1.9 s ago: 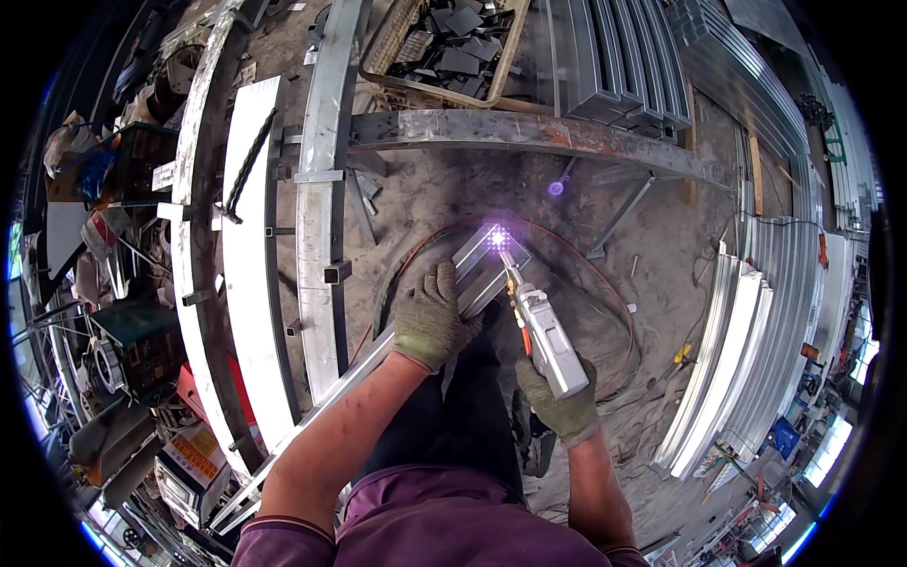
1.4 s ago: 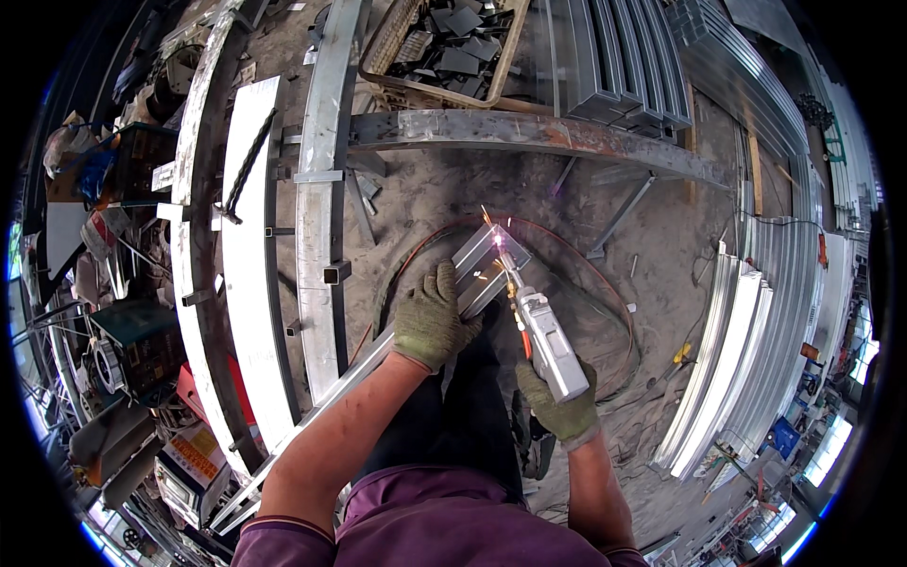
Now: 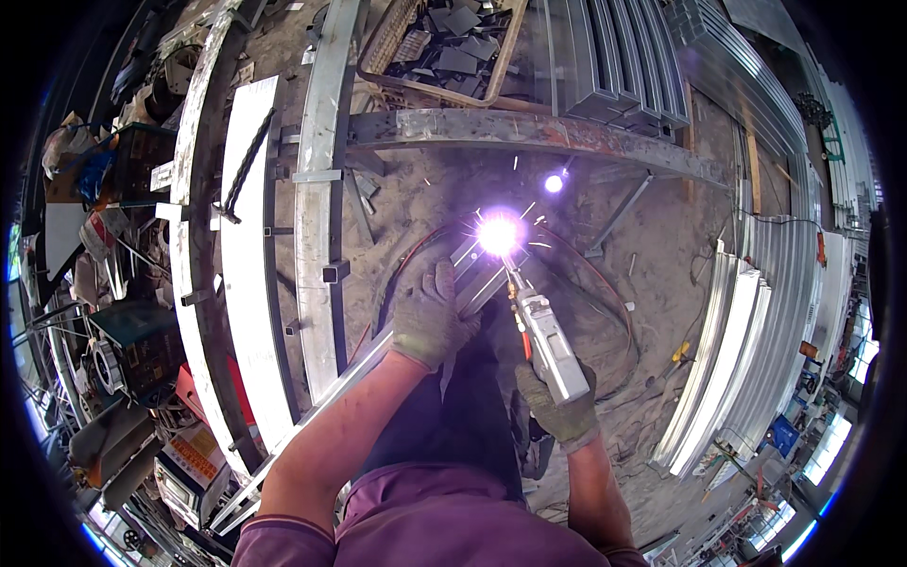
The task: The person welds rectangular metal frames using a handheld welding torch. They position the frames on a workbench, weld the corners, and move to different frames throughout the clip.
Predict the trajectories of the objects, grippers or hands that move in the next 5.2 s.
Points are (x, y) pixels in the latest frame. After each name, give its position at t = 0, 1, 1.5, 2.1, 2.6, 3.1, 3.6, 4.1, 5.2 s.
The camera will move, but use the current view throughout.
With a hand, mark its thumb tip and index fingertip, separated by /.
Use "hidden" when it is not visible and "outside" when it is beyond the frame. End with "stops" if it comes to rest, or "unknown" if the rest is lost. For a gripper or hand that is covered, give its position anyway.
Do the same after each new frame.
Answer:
handheld welding torch: (550, 343) (638, 240) (613, 214) (608, 214) (609, 217) (612, 218) (614, 218) (619, 218) (636, 239)
long rectangular metal frame: (374, 353) (355, 396) (359, 394) (358, 396) (357, 397) (356, 396) (356, 395) (357, 396) (366, 388)
left hand: (473, 315)/(441, 257) (416, 354)/(376, 319) (419, 352)/(381, 319) unknown
right hand: (524, 369)/(533, 364) (665, 276)/(644, 253) (642, 240)/(623, 227) (641, 239)/(623, 225) (642, 243)/(617, 226) (641, 241)/(620, 227) (642, 240)/(623, 227) (649, 243)/(621, 226) (650, 274)/(637, 253)

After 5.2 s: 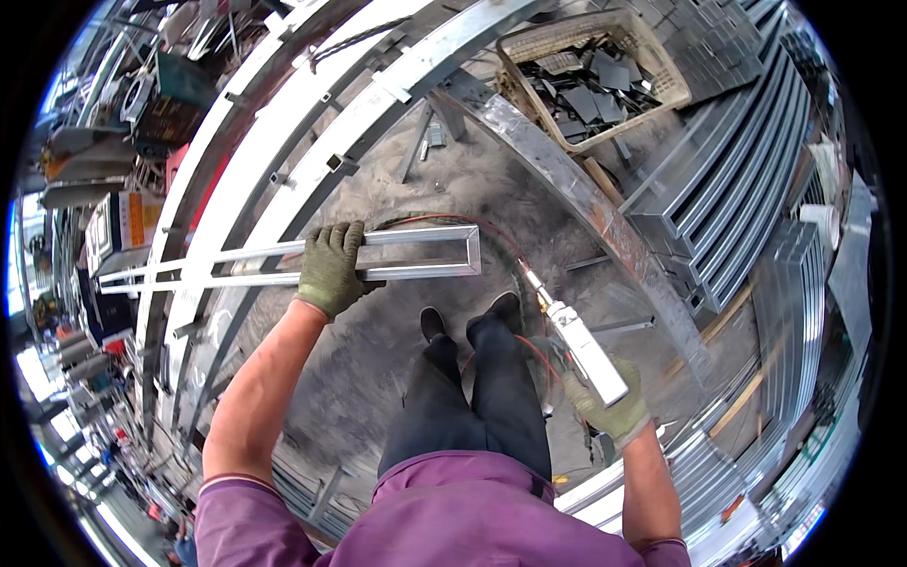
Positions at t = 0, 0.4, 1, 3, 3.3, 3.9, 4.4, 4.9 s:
handheld welding torch: (581, 344) (561, 358) (551, 356) (544, 324) (535, 322) (529, 312) stops
long rectangular metal frame: (288, 264) (288, 261) (292, 261) (302, 234) (301, 228) stops
left hand: (375, 287)/(360, 223) (376, 281)/(364, 222) (379, 279)/(367, 221) (371, 245)/(360, 186) stops
right hand: (568, 382)/(573, 356) (543, 395)/(551, 368) (537, 392)/(543, 368) (512, 354)/(519, 339) (505, 348)/(510, 336) (500, 338)/(506, 326) stops

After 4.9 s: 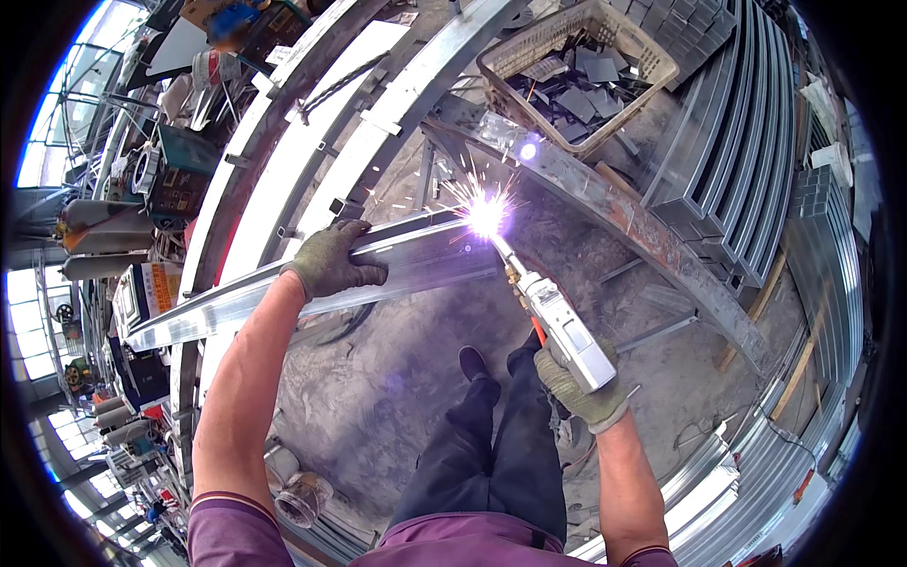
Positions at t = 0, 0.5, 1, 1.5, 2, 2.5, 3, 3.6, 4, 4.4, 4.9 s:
handheld welding torch: (565, 327) (565, 327) (566, 327) (566, 330) (565, 333) (566, 336) (567, 340) (568, 343) (567, 346) stops
right hand: (542, 363)/(545, 352) (543, 363)/(543, 353) (541, 363)/(543, 356) (547, 363)/(546, 349) (547, 367)/(546, 353) (552, 363)/(545, 352) (552, 366)/(545, 355) (557, 363)/(546, 355) (549, 371)/(547, 359) (572, 358)/(549, 357) (568, 367)/(545, 368)

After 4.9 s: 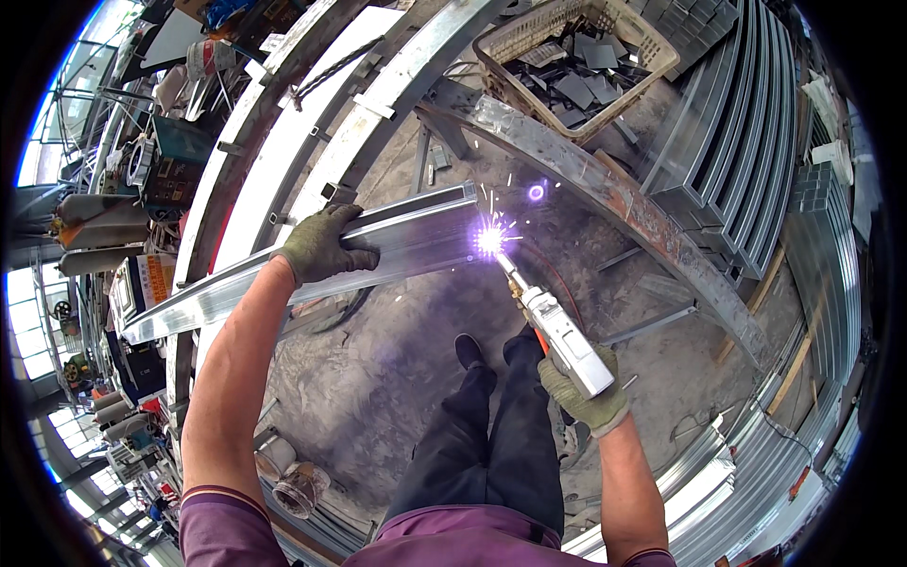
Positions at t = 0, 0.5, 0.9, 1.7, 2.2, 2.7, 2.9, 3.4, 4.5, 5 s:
handheld welding torch: (564, 339) (564, 342) (565, 346) (563, 347) (585, 335) (590, 328) (599, 330) (606, 350) (588, 329) (595, 317)
long rectangular metal frame: (302, 264) (303, 263) (303, 264) (302, 264) (304, 264) (292, 277) (292, 299) (309, 287) (323, 296) (316, 317)
left hand: (379, 267)/(355, 212) (380, 267)/(355, 212) (380, 267)/(356, 212) (378, 267)/(356, 211) (374, 269)/(355, 212) (383, 286)/(355, 223) (384, 305)/(362, 252) (386, 282)/(392, 255) (392, 321)/(366, 241) (396, 331)/(362, 265)
right hand: (565, 356)/(541, 356) (552, 368)/(546, 354) (543, 379)/(546, 358) (547, 378)/(550, 360) (558, 365)/(559, 348) (562, 356)/(566, 344) (572, 359)/(577, 348) (580, 377)/(587, 366) (570, 366)/(573, 336) (587, 356)/(581, 334)

